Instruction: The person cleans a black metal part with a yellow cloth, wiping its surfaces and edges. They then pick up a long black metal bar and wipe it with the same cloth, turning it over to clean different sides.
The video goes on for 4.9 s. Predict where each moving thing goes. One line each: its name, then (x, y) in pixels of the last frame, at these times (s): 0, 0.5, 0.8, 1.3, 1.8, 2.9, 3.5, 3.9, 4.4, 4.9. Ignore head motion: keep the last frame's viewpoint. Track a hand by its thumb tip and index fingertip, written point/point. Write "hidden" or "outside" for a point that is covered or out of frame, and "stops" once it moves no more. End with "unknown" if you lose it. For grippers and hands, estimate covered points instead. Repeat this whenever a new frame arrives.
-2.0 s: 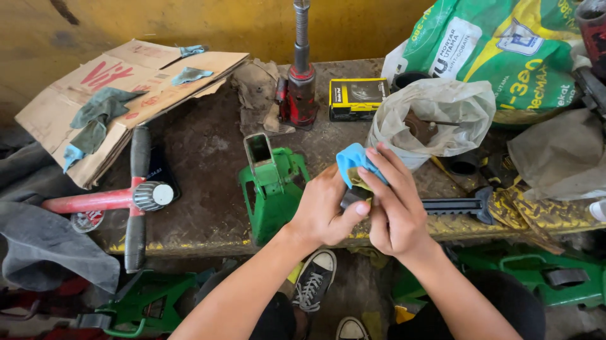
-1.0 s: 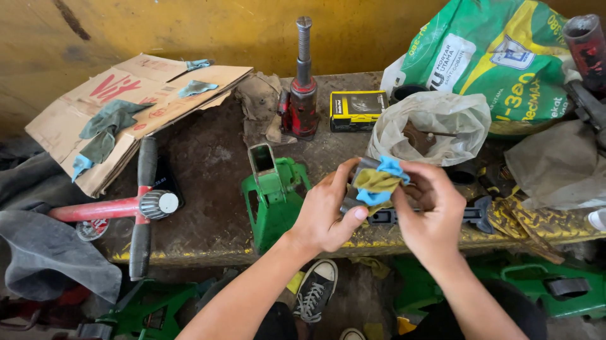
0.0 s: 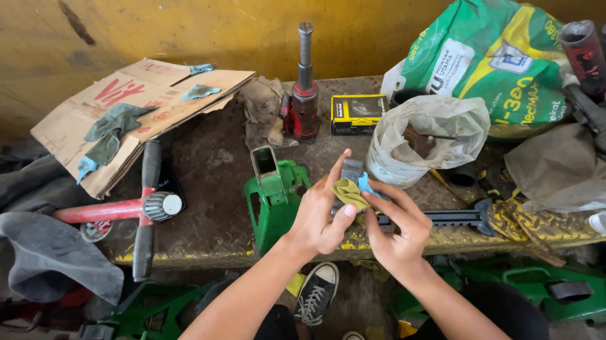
dark metal jack stand bar with saddle: (348, 183) (349, 184) (349, 184) (335, 181) (329, 177) (343, 189) (346, 194) (348, 195) (345, 194) (343, 191)
yellow and blue cloth: (354, 191) (359, 187) (354, 204) (352, 199) (356, 218) (371, 194) (370, 209) (371, 206) (372, 206) (367, 204)
left hand: (357, 207)/(341, 148) (357, 208)/(346, 148) (356, 208)/(340, 146) (343, 198)/(329, 146) (336, 189)/(320, 143) (363, 208)/(334, 146) (365, 201)/(339, 146) (367, 203)/(341, 146) (365, 199)/(339, 146) (372, 202)/(339, 147)
right hand: (368, 206)/(367, 190) (374, 197)/(373, 182) (366, 212)/(368, 202) (355, 209)/(356, 198) (350, 220)/(353, 209) (376, 196)/(374, 183) (355, 203)/(352, 194) (357, 212)/(354, 205) (360, 207)/(362, 199) (362, 204)/(362, 196)

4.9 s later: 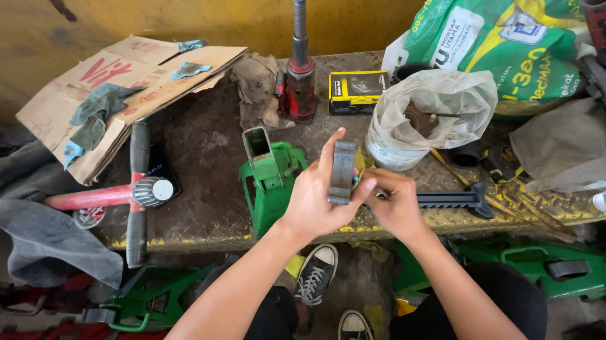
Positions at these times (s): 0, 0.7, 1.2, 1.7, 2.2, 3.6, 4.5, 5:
yellow and blue cloth: (367, 186) (365, 176) (364, 182) (370, 176) (371, 172) (363, 171) (357, 176) (360, 182)
left hand: (372, 184)/(338, 127) (378, 201)/(342, 145) (377, 200)/(341, 140) (384, 204)/(345, 136) (381, 202)/(345, 136) (374, 195)/(342, 144) (367, 188)/(334, 137) (369, 189)/(333, 138)
right hand: (362, 186)/(363, 179) (370, 198)/(366, 175) (367, 202)/(359, 178) (371, 189)/(373, 173) (361, 195)/(375, 183) (365, 191)/(368, 176) (359, 194)/(359, 178) (358, 199)/(356, 185)

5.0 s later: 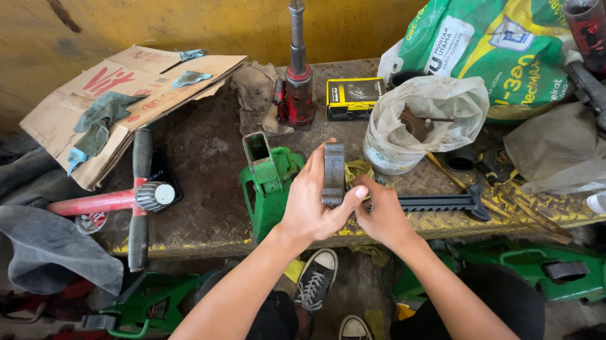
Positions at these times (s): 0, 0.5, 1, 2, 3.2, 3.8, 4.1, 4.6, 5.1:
dark metal jack stand bar with saddle: (333, 174) (342, 179) (342, 178) (345, 181) (347, 179) (353, 177) (351, 177) stops
yellow and blue cloth: (358, 183) (358, 190) (358, 190) (363, 183) (366, 182) (371, 158) (365, 160) (358, 163) (364, 195)
left hand: (366, 190)/(331, 140) (375, 198)/(339, 145) (372, 199)/(339, 144) (378, 203)/(341, 144) (379, 202)/(342, 141) (380, 195)/(344, 135) (367, 196)/(342, 137) (362, 199)/(341, 137) (360, 212)/(339, 137)
right hand: (356, 200)/(354, 186) (353, 209)/(352, 194) (358, 206)/(355, 191) (363, 194)/(363, 176) (366, 190)/(368, 168) (385, 163)/(382, 147) (383, 161)/(373, 152) (368, 187)/(356, 183) (379, 208)/(372, 205)

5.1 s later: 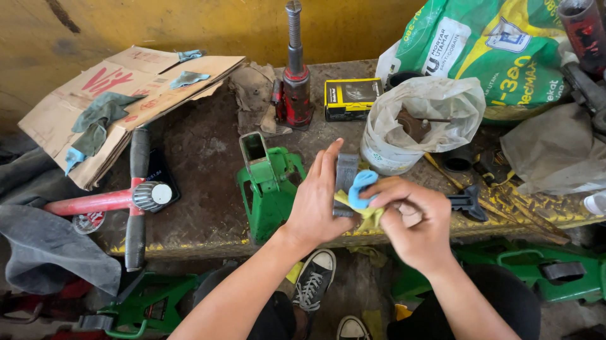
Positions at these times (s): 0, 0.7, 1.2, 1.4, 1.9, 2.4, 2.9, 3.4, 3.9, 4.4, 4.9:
yellow and blue cloth: (362, 197) (345, 194) (339, 212) (341, 205) (352, 201) (361, 188) (361, 189) (359, 199) (357, 200) (356, 210) (356, 208)
left hand: (357, 214)/(337, 139) (358, 210)/(329, 138) (360, 191)/(328, 134) (353, 201)/(328, 132) (355, 221)/(338, 136) (347, 210)/(337, 133) (362, 224)/(337, 130) (376, 226)/(332, 129) (376, 214)/(332, 128) (372, 199)/(333, 130) (368, 196)/(329, 130)
right hand: (377, 211)/(370, 207) (353, 212)/(352, 203) (342, 228)/(342, 225) (342, 225)/(343, 224) (349, 214)/(354, 213) (354, 205)/(361, 199) (354, 204)/(360, 195) (358, 212)/(356, 199) (351, 213)/(356, 204) (345, 219)/(343, 192) (346, 220)/(348, 202)

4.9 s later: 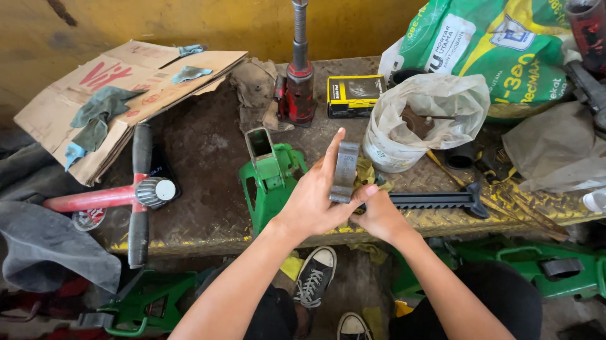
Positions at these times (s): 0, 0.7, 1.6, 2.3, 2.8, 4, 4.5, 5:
yellow and blue cloth: (360, 205) (368, 183) (370, 189) (365, 184) (361, 187) (362, 184) (375, 175) (372, 188)
left hand: (376, 192)/(337, 126) (371, 196)/(334, 126) (371, 194)/(334, 127) (370, 190)/(335, 127) (367, 188)/(332, 128) (368, 188)/(341, 135) (361, 186)/(348, 133) (363, 190)/(350, 140)
right hand: (350, 217)/(352, 198) (361, 190)/(356, 175) (359, 191)/(364, 179) (361, 191)/(364, 178) (364, 189)/(367, 177) (364, 187)/(356, 176) (378, 175)/(382, 166) (364, 193)/(358, 179)

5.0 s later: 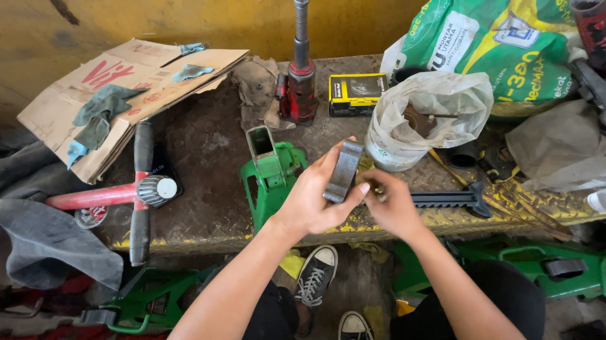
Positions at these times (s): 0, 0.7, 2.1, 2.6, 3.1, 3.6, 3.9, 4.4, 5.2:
dark metal jack stand bar with saddle: (343, 172) (346, 171) (346, 170) (344, 170) (342, 169) (353, 190) (376, 236) (378, 237) (368, 230)
left hand: (364, 189)/(351, 138) (373, 189)/(355, 139) (375, 188)/(352, 137) (372, 187)/(352, 137) (371, 186)/(351, 140) (366, 209)/(368, 164) (370, 266)/(397, 209) (361, 259)/(402, 212) (356, 240)/(382, 212)
right hand: (365, 192)/(359, 178) (379, 177)/(376, 165) (369, 191)/(370, 173) (367, 200)/(366, 182) (364, 190)/(358, 179) (366, 206)/(358, 189) (353, 223)/(353, 209) (358, 200)/(356, 178) (375, 197)/(375, 174)

